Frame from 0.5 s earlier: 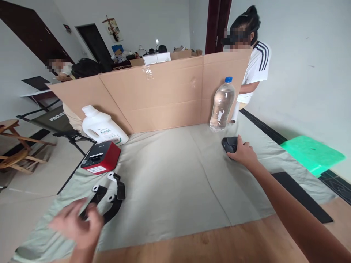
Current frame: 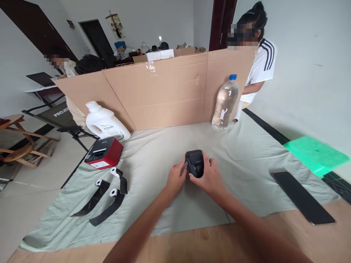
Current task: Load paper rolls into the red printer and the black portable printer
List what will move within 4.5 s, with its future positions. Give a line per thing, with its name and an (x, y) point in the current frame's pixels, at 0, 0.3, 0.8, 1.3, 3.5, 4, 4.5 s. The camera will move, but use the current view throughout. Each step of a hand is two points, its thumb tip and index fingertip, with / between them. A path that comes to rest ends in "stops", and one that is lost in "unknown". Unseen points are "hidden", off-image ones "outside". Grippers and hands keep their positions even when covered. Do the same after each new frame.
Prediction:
paper roll with long black strip: (114, 194) (114, 194) (114, 194) (114, 194) (114, 194) (112, 198) (166, 168)
left hand: (185, 168)/(187, 157) (182, 172)/(186, 163) (182, 175)/(188, 167) (180, 175)/(187, 168) unknown
right hand: (192, 172)/(202, 152) (188, 176)/(200, 157) (197, 172)/(203, 156) (204, 169)/(205, 157) (123, 165)/(122, 161) (109, 198)/(114, 192) (167, 170)/(164, 164)

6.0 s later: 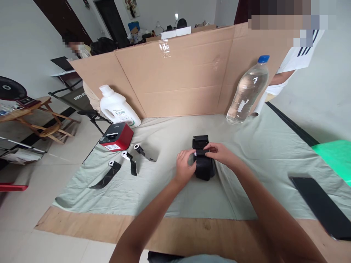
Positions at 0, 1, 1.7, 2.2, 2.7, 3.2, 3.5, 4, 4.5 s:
black portable printer: (202, 155) (202, 155) (203, 159) (203, 164) (203, 164) (200, 160) (247, 143) (256, 147) (260, 149)
left hand: (196, 158)/(197, 152) (197, 160)/(199, 157) (198, 168)/(205, 168) (201, 175)/(204, 177) (202, 177)/(203, 180) (206, 180)/(212, 180) (213, 189)/(218, 175) (211, 184)/(215, 174) (101, 140)/(98, 138)
right hand: (205, 154)/(203, 152) (205, 153)/(201, 151) (206, 144)/(204, 140) (207, 156)/(205, 155) (202, 158)/(203, 150) (195, 164)/(203, 149) (238, 145)/(256, 131) (248, 142)/(265, 130) (140, 140)/(140, 135)

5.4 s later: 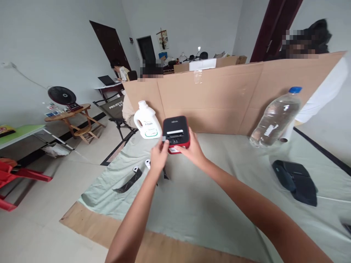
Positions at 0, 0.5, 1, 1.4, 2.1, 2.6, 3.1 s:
red printer with black lid: (176, 134) (227, 172) (227, 175) stops
left hand: (167, 140)/(167, 138) (216, 180)/(212, 168) (219, 189)/(211, 171) (220, 189)/(212, 172) (215, 186)/(217, 180) (221, 194)/(224, 186) (218, 193)/(221, 182)
right hand: (174, 147)/(185, 127) (227, 188)/(243, 169) (226, 192)/(242, 170) (227, 194)/(243, 171) (234, 193)/(246, 172) (243, 171)/(240, 157) (224, 172)/(222, 171)

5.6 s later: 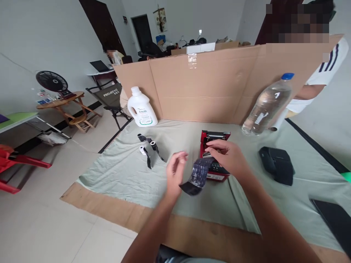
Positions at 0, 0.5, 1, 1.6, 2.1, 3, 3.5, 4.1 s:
paper roll with long glossy black strip: (206, 160) (214, 155) (216, 153) (213, 153) (214, 154) hidden hidden hidden
left hand: (185, 158)/(187, 155) (214, 164)/(216, 150) (224, 176)/(228, 188) (209, 171)/(214, 165) (209, 175)/(216, 175) (205, 170)/(205, 155) (204, 172)/(204, 157) (204, 170)/(201, 155)
right hand: (209, 149)/(205, 147) (220, 161)/(214, 143) (220, 153)/(212, 149) (215, 153)/(210, 153) (231, 137)/(230, 133) (227, 158)/(228, 148) (227, 158)/(227, 149) (230, 166)/(228, 155)

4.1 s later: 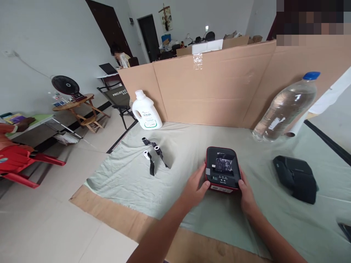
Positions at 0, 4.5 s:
black portable printer: (295, 177) (231, 163)
red printer with black lid: (223, 169) (133, 141)
left hand: (209, 182)/(206, 164) (239, 187)/(222, 153)

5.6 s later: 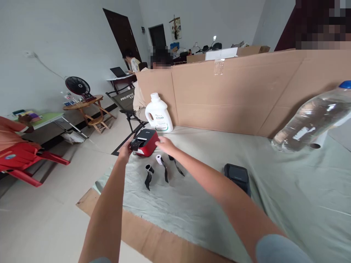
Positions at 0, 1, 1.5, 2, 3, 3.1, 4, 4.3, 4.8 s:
black portable printer: (237, 178) (237, 178) (239, 184) (244, 190) (244, 194) (243, 194) (245, 195) (245, 190) (246, 190)
red printer with black lid: (145, 142) (159, 140) stops
left hand: (130, 137)/(134, 141) (136, 137)/(137, 134) (224, 192)/(230, 170) (230, 201)/(236, 176) (223, 194)/(236, 184) (222, 193)/(235, 186) (225, 190)/(232, 176) (235, 180)/(235, 167) (240, 186)/(242, 185)
right hand: (157, 144)/(158, 139) (169, 149)/(174, 136) (253, 177)/(247, 166) (253, 185)/(255, 169) (254, 188)/(257, 173) stops

